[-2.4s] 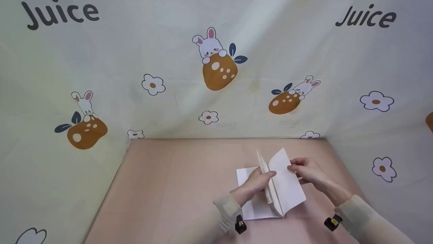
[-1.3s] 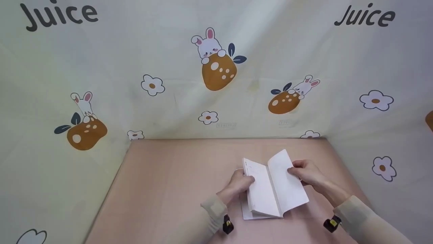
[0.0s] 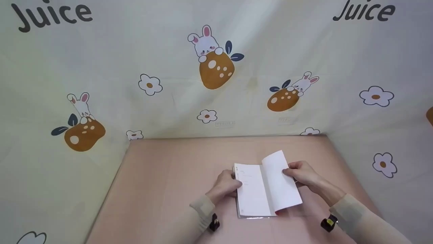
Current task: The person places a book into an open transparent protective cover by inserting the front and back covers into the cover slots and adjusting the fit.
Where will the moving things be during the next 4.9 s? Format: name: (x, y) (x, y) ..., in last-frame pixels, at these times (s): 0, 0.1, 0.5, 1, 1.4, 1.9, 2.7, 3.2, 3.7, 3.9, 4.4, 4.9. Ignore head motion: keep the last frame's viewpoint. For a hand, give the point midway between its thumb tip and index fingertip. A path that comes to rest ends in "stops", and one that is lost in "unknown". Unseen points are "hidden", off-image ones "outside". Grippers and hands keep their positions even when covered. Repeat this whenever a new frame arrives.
pink paperback book: (267, 188) (265, 188) (261, 187) (257, 188) (256, 188) (254, 188) (253, 188) (251, 188) stops
transparent book cover: (269, 214) (268, 215) (264, 214) (259, 215) (258, 215) (258, 215) (268, 214) (268, 214) (268, 214) (268, 214) (268, 214) (276, 208)
left hand: (236, 183) (235, 183) (230, 183) (224, 183) (222, 184) (221, 185) (255, 179) (270, 171) (269, 173) (268, 175) (269, 177) (268, 182)
right hand: (279, 175) (278, 175) (275, 176) (273, 177) (272, 177) (268, 178) (261, 177) (262, 176) (267, 169) (269, 168) (273, 172) (272, 179)

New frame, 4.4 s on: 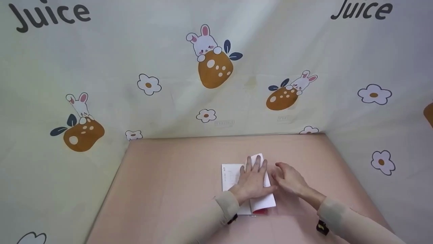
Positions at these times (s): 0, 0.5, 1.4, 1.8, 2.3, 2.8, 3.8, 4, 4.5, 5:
transparent book cover: (272, 211) (276, 206) (277, 206) (278, 205) (279, 207) stops
left hand: (268, 175) (268, 180) (265, 183) (266, 185) (268, 185) (269, 186) (268, 188) (269, 186) (272, 196) (270, 199)
right hand: (272, 171) (271, 177) stops

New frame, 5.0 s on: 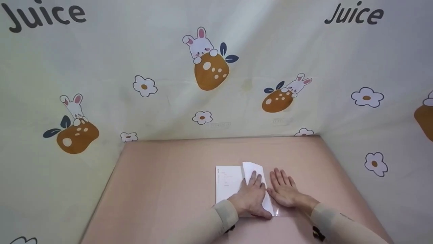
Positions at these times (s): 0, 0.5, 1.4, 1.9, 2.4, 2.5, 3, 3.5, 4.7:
transparent book cover: (277, 210) (278, 210) (278, 209) (278, 209) (278, 209) (278, 209) (282, 210) (284, 211) (256, 216)
left hand: (266, 201) (267, 200) (260, 184) (259, 184) (260, 184) (260, 184) (263, 183) (268, 184) (263, 185)

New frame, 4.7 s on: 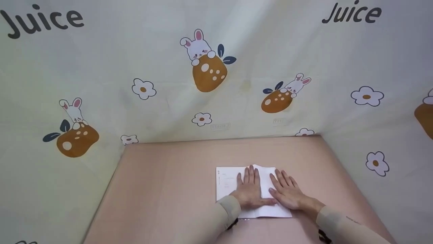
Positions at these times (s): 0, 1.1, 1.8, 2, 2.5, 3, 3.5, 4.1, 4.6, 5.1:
pink paperback book: (252, 192) (253, 192) (252, 192) (251, 192) (250, 192) (250, 192) (251, 191) (252, 189) (248, 188) (243, 190)
transparent book cover: (257, 217) (259, 217) (287, 201) (284, 200) (278, 197) (277, 196) (279, 196) (275, 187) (268, 184) (253, 187)
left hand: (264, 186) (264, 187) (262, 188) (262, 186) (257, 181) (265, 199) (264, 201) (262, 199) (262, 186) (257, 177)
right hand: (268, 183) (279, 180) (275, 182) (276, 181) (269, 179) (267, 180) (269, 180) (273, 172) (263, 168) (254, 169)

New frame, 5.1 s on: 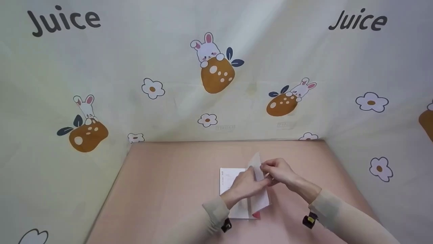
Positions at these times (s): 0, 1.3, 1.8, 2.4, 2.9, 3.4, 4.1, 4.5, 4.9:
pink paperback book: (246, 190) (240, 192) (239, 193) (239, 193) (239, 194) (239, 193) (233, 189) (232, 187) (229, 182)
transparent book cover: (257, 188) (240, 194) (239, 195) (239, 195) (239, 195) (239, 195) (233, 191) (232, 188) (229, 184)
left hand: (261, 178) (223, 175) (221, 185) (233, 188) (244, 193) (248, 193) (243, 188) (237, 180) (231, 176)
right hand: (258, 170) (263, 175) (264, 178) (266, 180) (267, 181) (265, 181) (266, 182) (263, 181) (261, 182)

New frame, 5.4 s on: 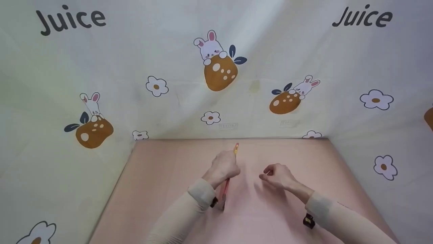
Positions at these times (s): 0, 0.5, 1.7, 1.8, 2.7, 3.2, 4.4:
pink paperback book: (230, 176) (237, 169) (241, 166) (241, 167) (240, 177) (238, 182) (239, 184)
transparent book cover: (230, 177) (237, 170) (241, 167) (241, 169) (240, 178) (238, 183) (239, 186)
left hand: (233, 170) (236, 163) (233, 157) (232, 158) (226, 171) (224, 177) (224, 183)
right hand: (259, 178) (252, 174) (248, 167) (249, 168) (251, 177) stops

